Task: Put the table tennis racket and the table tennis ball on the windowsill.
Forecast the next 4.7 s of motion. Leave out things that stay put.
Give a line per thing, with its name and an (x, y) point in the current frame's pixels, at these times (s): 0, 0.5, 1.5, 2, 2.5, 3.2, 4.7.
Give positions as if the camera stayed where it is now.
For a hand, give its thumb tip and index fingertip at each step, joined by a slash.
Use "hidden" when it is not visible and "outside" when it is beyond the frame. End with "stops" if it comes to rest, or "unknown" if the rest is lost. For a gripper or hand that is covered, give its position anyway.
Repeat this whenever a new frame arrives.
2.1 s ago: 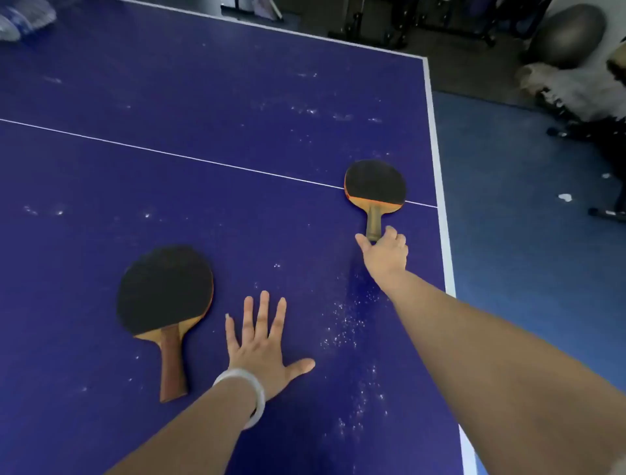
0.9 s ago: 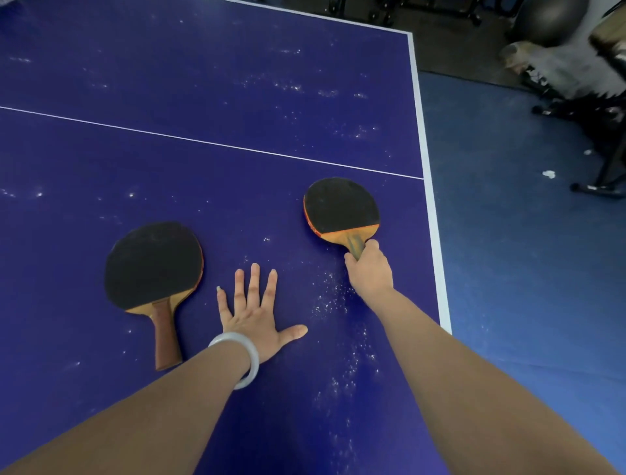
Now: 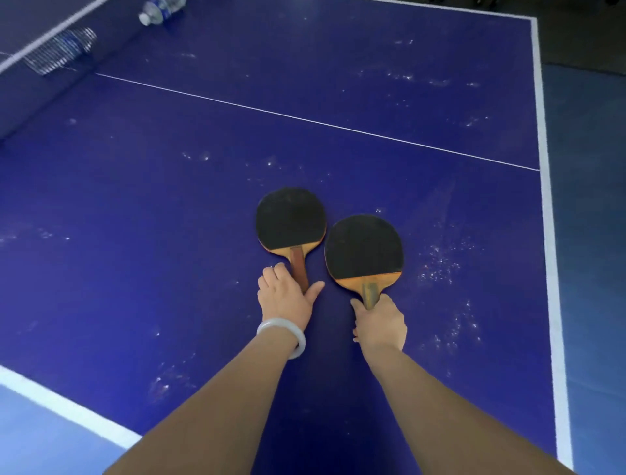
black paddle with olive handle: (365, 256) (362, 253) (321, 281) (76, 406) outside outside outside
black paddle with red-brown handle: (291, 226) (293, 223) (227, 277) outside outside outside outside
left hand: (320, 278)/(281, 267) (305, 267)/(286, 271) (239, 336)/(229, 345) outside outside outside outside
right hand: (354, 297)/(368, 310) (356, 295)/(371, 309) (324, 322)/(345, 346) (128, 440)/(165, 451) outside outside outside

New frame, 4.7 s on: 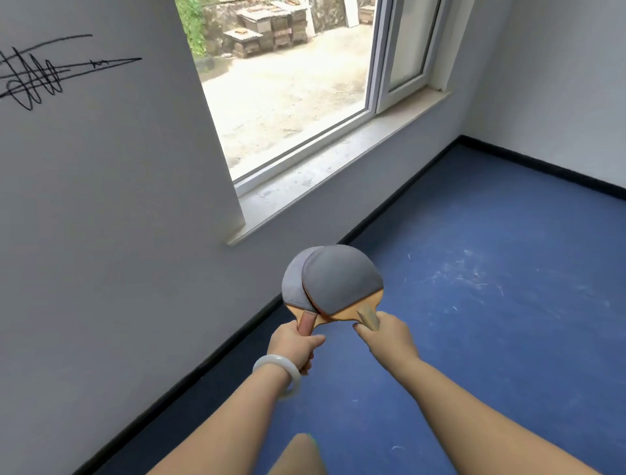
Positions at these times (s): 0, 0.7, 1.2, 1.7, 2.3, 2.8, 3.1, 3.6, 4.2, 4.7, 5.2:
black paddle with olive handle: (343, 284) (311, 187) (279, 183) (269, 195) (267, 199) (265, 200) (265, 199) (265, 199) (263, 199) (263, 198) (264, 193)
black paddle with red-brown handle: (297, 291) (282, 219) (260, 226) (258, 236) (260, 242) (278, 244) (279, 242) (278, 242) (271, 248) stops
left hand: (319, 340)/(307, 342) (309, 215)/(304, 217) (292, 198)/(289, 202) (282, 205)/(279, 210) (276, 223)/(272, 221) (281, 220)/(277, 218) (288, 220)/(280, 219) (284, 217)/(278, 219) (275, 225)/(269, 224) (273, 223)/(268, 222) (270, 222)/(265, 221)
right hand: (358, 324)/(372, 337) (327, 199)/(338, 201) (299, 186)/(306, 185) (285, 198)/(292, 198) (291, 204)/(289, 206) (287, 208)/(284, 209) (290, 207)/(288, 205) (291, 208)/(290, 207) (287, 211)/(284, 208) (291, 209)/(286, 208) (283, 199)/(280, 197)

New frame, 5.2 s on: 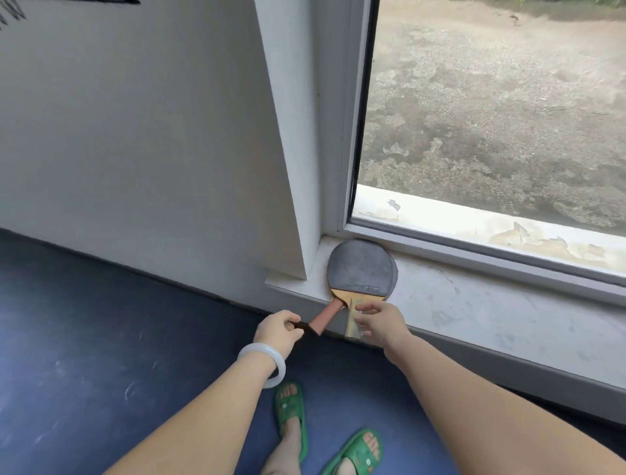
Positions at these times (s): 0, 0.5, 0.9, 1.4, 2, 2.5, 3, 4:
left hand: (297, 330)/(299, 320) (244, 365)/(245, 354) (32, 448)/(39, 426) outside unknown
right hand: (356, 319)/(356, 312) (314, 332)/(312, 319) (155, 376)/(154, 363) outside outside unknown

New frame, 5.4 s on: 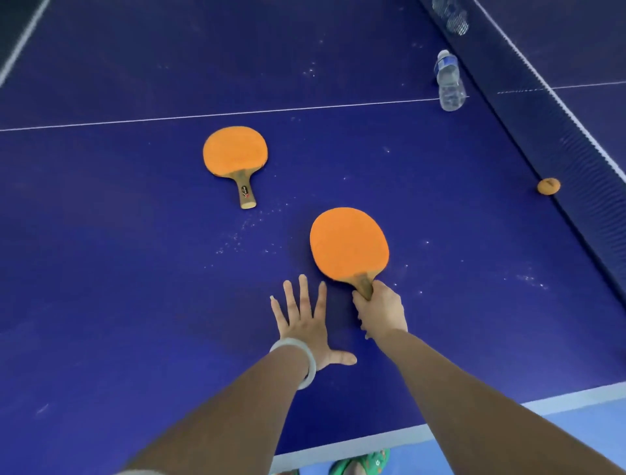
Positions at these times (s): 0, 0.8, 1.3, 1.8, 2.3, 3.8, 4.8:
orange paddle with wooden handle: (350, 248) (305, 196) (308, 193) (308, 194) (310, 193) (516, 312) hidden
orange paddle with wooden handle: (236, 156) (236, 156) (236, 156) (236, 153) (253, 160) (434, 314) outside
left hand: (356, 356)/(320, 282) (298, 314)/(259, 258) (282, 255)/(246, 226) (258, 177)/(228, 184) (252, 191)/(234, 194) (407, 357)/(392, 356) outside
right hand: (358, 292)/(364, 300) (312, 236)/(325, 235) (312, 231)/(323, 239) (312, 233)/(322, 239) (313, 233)/(322, 239) (517, 383)/(522, 400) unknown

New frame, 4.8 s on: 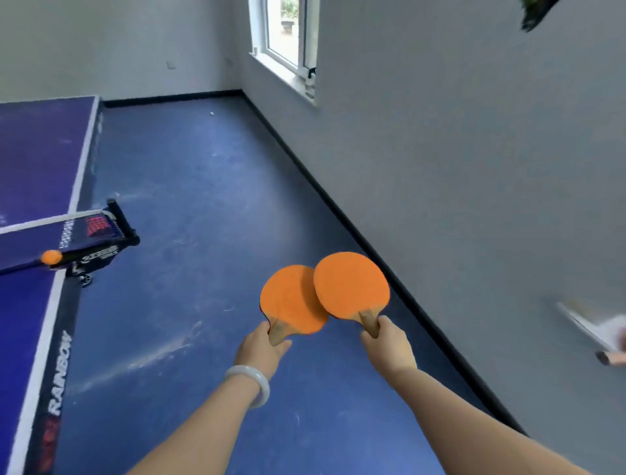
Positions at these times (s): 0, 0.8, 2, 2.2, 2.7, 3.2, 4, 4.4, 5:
orange paddle with wooden handle: (352, 288) outside outside outside outside outside stops
orange paddle with wooden handle: (291, 302) (598, 353) outside outside outside outside outside outside outside
left hand: (285, 340)/(274, 345) (577, 400)/(564, 391) outside outside outside outside/(625, 343) (623, 361)/(623, 343) (621, 358)/(625, 344) outside
right hand: (367, 333)/(375, 340) outside outside outside outside outside outside outside outside

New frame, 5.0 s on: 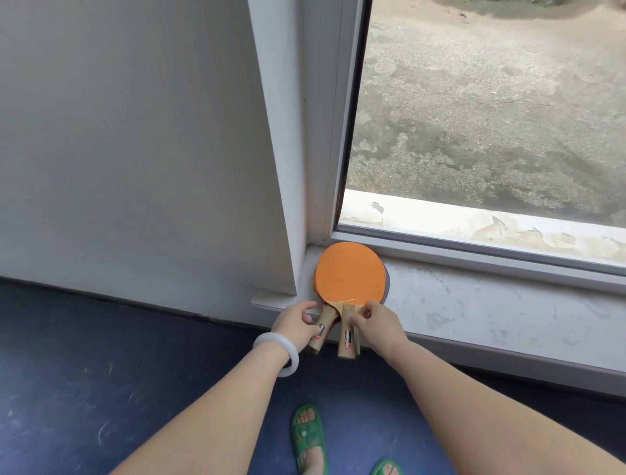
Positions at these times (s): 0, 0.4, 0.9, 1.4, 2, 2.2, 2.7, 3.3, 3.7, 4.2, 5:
left hand: (315, 327)/(314, 301) (315, 338)/(312, 311) (232, 433)/(227, 399) outside unknown
right hand: (352, 312)/(359, 319) (356, 324)/(363, 328) (291, 389)/(296, 376) outside unknown

